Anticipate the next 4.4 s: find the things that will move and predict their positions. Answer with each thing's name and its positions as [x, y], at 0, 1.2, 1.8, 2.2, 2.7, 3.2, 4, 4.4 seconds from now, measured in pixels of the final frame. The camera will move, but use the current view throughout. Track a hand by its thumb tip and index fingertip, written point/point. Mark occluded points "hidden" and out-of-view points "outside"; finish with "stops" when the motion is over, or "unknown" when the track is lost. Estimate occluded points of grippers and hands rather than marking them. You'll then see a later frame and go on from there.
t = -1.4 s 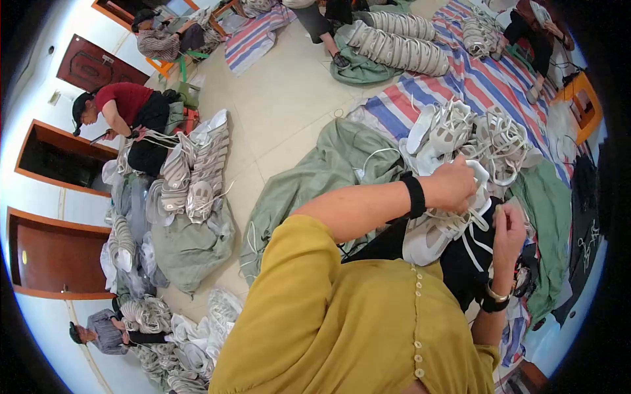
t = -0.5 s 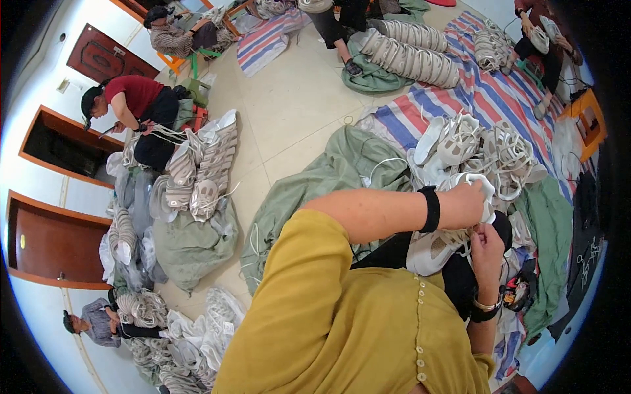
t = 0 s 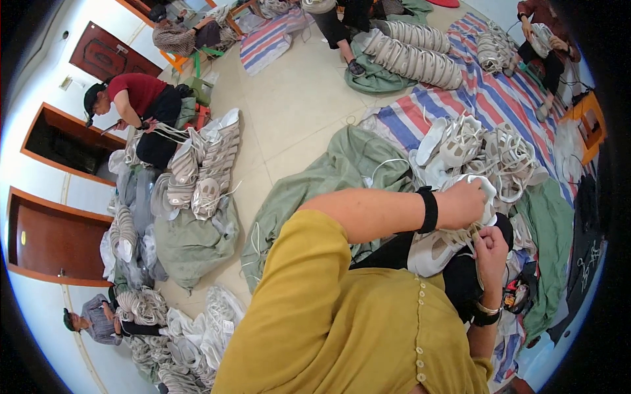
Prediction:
left hand: [463, 217]/[467, 212] [468, 220]/[473, 210] [462, 211]/[471, 208] [467, 225]/[470, 218] [467, 225]/[469, 216] [463, 222]/[466, 210] [473, 174]/[470, 174] [493, 201]/[491, 198]
right hand: [479, 235]/[480, 236] [470, 244]/[474, 222] [466, 248]/[470, 225] [470, 245]/[473, 224] [479, 238]/[473, 223] [476, 238]/[473, 222] [496, 268]/[497, 271] [514, 244]/[501, 257]

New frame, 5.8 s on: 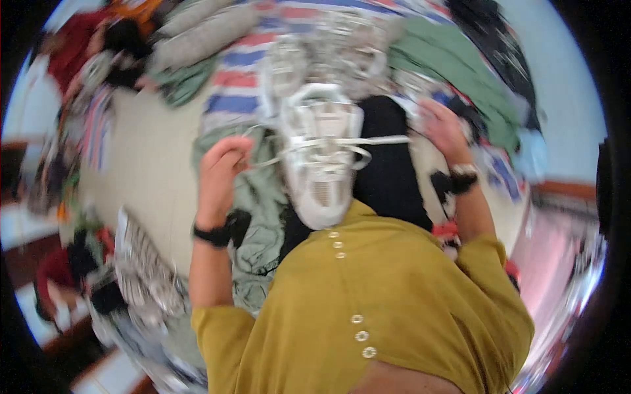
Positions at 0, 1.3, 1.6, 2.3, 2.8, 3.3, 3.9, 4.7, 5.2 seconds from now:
left hand: [238, 152]/[248, 145] [297, 146]/[292, 144] [289, 147]/[292, 145] [304, 152]/[293, 169] [302, 150]/[293, 153] [300, 155]/[295, 152] [298, 152]/[287, 146] [297, 152]/[289, 152] [293, 146]/[287, 152]
right hand: [433, 106]/[423, 103] [363, 146]/[362, 142] [364, 145]/[361, 141] [363, 142]/[362, 140] [364, 145]/[365, 143] [407, 123]/[411, 124] [401, 142]/[397, 140] [381, 140]/[386, 138] [376, 154]/[374, 142]

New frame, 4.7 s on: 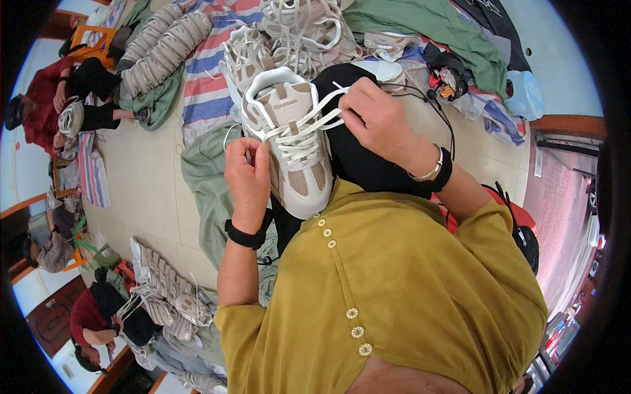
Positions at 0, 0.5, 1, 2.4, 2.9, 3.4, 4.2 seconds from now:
left hand: [265, 146]/[258, 148] [258, 141]/[253, 148] [237, 132]/[235, 128] [215, 154]/[212, 144] [251, 145]/[257, 148] [252, 140]/[257, 154] [280, 130]/[263, 119]
right hand: [345, 112]/[350, 108] [344, 127]/[339, 116] [351, 146]/[355, 143] [406, 87]/[398, 78] [331, 125]/[335, 124] [325, 125]/[327, 121] [329, 111]/[323, 105]

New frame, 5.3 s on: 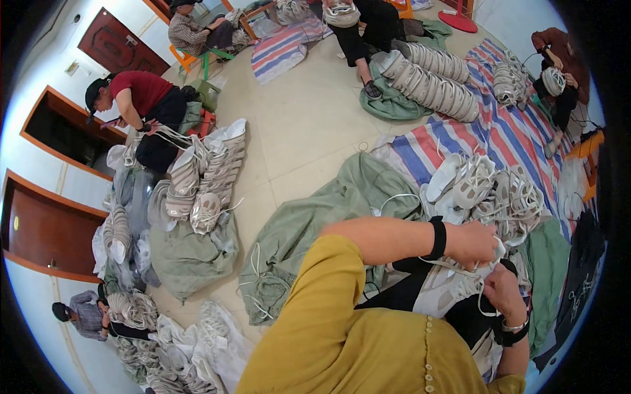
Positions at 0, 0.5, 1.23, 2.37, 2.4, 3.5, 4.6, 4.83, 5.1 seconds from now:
white flat shoelace: [472, 278] [470, 271] [458, 271] [478, 284] [478, 284] [478, 287] hidden hidden hidden
left hand: [470, 266]/[475, 264] [467, 257]/[469, 256] [463, 258]/[475, 258] [480, 276]/[482, 274] [480, 275]/[482, 274] [477, 286]/[479, 280] [478, 292]/[479, 280] [480, 292]/[482, 274] [483, 289]/[489, 269]
right hand: [488, 287]/[491, 288] [482, 286]/[484, 284] [478, 276]/[480, 276] [484, 282]/[488, 279] [482, 284]/[487, 280] [491, 293]/[494, 292] unknown

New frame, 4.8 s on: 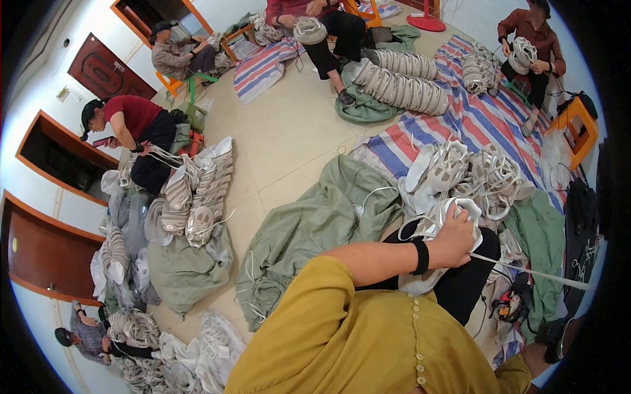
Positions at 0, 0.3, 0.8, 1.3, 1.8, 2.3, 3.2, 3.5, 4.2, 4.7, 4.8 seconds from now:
white and beige sneaker: [438, 258] [438, 259] [438, 257] [440, 255] [439, 254] [439, 253] [438, 254] [439, 254] [439, 254] [448, 250] [450, 251]
white flat shoelace: hidden hidden [469, 253] [452, 248] [454, 246] [449, 241] [449, 242] [456, 249] [448, 252] [452, 248] [452, 248]
left hand: [466, 261]/[464, 244] [468, 258]/[471, 238] [463, 247]/[465, 232] [456, 235]/[461, 227] [455, 235]/[458, 230] [445, 231]/[455, 226] [448, 234]/[454, 226] [453, 241]/[454, 232] [452, 242]/[452, 231] [457, 225]/[454, 227] [457, 224]/[455, 225]

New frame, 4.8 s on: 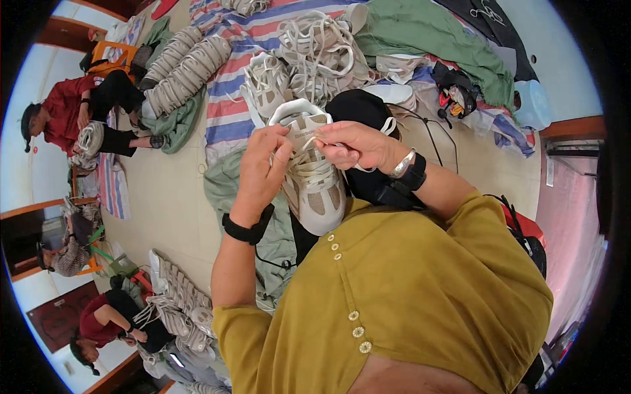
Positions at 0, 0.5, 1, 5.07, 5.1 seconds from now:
white flat shoelace: [314, 164] [315, 159] [329, 152] [354, 120] [354, 120]
left hand: [288, 146]/[290, 145] [275, 151]/[285, 138] [297, 180]/[288, 171] [320, 113]/[334, 117] [320, 113]/[335, 116]
right hand: [321, 135]/[321, 145] [440, 35]/[441, 38] [457, 38]/[456, 36] [497, 52]/[501, 39] [497, 53]/[501, 39]

